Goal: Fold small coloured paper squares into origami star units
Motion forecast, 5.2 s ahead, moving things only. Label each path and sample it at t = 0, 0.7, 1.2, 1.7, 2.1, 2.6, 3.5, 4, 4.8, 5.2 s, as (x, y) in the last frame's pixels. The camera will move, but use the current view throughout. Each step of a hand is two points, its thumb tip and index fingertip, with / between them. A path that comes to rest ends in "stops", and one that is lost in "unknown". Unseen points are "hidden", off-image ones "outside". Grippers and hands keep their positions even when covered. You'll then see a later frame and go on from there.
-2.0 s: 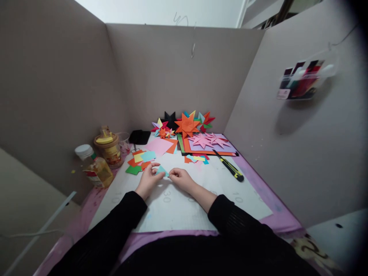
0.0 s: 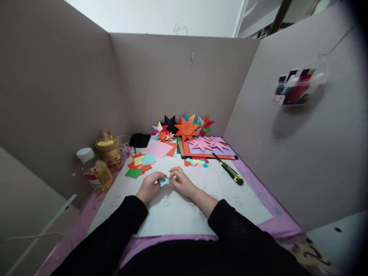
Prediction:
small light blue folded paper: (164, 182) (164, 175) (164, 175) (165, 178) (162, 177) (161, 178) (163, 173) (171, 179) stops
left hand: (161, 183)/(166, 181) (166, 178)/(161, 174) (167, 178)/(162, 176) (169, 181)/(165, 176) (165, 178)/(163, 176) (166, 178)/(164, 172) (167, 177)/(165, 179) (164, 181)/(169, 179) (165, 179)/(168, 180) (167, 179)/(165, 179)

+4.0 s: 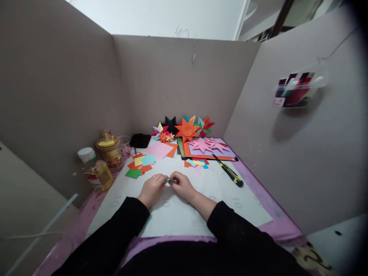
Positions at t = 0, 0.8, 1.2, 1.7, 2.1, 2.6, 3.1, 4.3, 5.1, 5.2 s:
small light blue folded paper: (171, 180) (172, 178) (171, 178) (170, 181) (171, 178) (172, 175) (172, 174) (174, 175) stops
left hand: (164, 182)/(169, 179) (165, 180)/(167, 181) (167, 180)/(165, 180) (166, 182)/(162, 176) (166, 179)/(162, 177) (165, 179)/(166, 179) (167, 179)/(165, 179) (168, 182)/(168, 186) stops

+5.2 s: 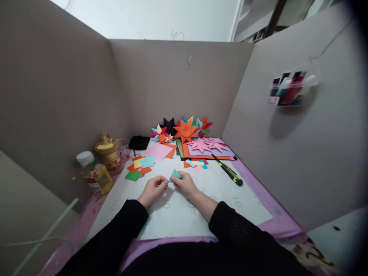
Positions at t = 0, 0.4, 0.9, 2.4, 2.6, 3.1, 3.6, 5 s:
small light blue folded paper: (175, 175) (175, 175) (175, 177) (173, 176) (173, 177) (175, 178) (173, 183) (170, 182)
left hand: (169, 181)/(168, 185) (170, 183)/(168, 186) (170, 183)/(169, 185) (169, 182)/(167, 186) (168, 183)/(165, 187) (169, 184)/(166, 189) (169, 186)/(166, 190) (167, 180)/(165, 174)
right hand: (172, 177)/(174, 181) (173, 178)/(173, 179) (173, 179)/(171, 178) (170, 181)/(173, 183) (169, 182)/(172, 182) (170, 183)/(174, 174) (173, 177)/(177, 170) (174, 179)/(169, 178)

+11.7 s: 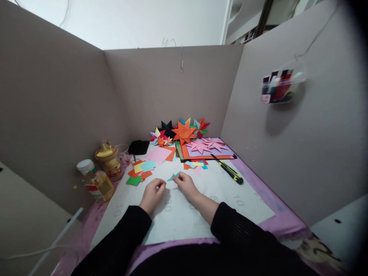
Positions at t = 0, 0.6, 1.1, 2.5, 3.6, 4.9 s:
small light blue folded paper: (174, 177) (170, 182) (170, 185) (170, 187) (178, 181) (177, 174)
left hand: (164, 184)/(166, 186) (166, 185)/(168, 186) (168, 186)/(169, 187) (167, 187)/(169, 189) (176, 180)/(177, 182) (175, 175)/(175, 174)
right hand: (174, 178)/(179, 182) (171, 185)/(173, 187) (172, 185)/(171, 187) (172, 184)/(172, 188) (179, 176)/(180, 177) (179, 174)/(179, 171)

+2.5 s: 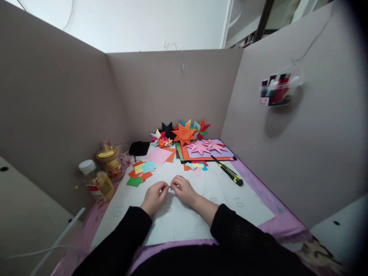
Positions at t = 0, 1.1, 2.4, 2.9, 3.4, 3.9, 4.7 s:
small light blue folded paper: (170, 188) (178, 182) (177, 175) (177, 175) (179, 175) (177, 175) (174, 172)
left hand: (167, 188)/(169, 190) (176, 181)/(177, 183) (175, 176)/(175, 175) (174, 176)/(174, 174) (174, 178)/(175, 173) (175, 177)/(176, 172) (171, 173)/(170, 175)
right hand: (172, 185)/(172, 189) (179, 177)/(180, 178) (179, 176)/(179, 173) (179, 176)/(181, 178) (179, 178)/(179, 178) (178, 175)/(177, 177) (180, 172)/(180, 173)

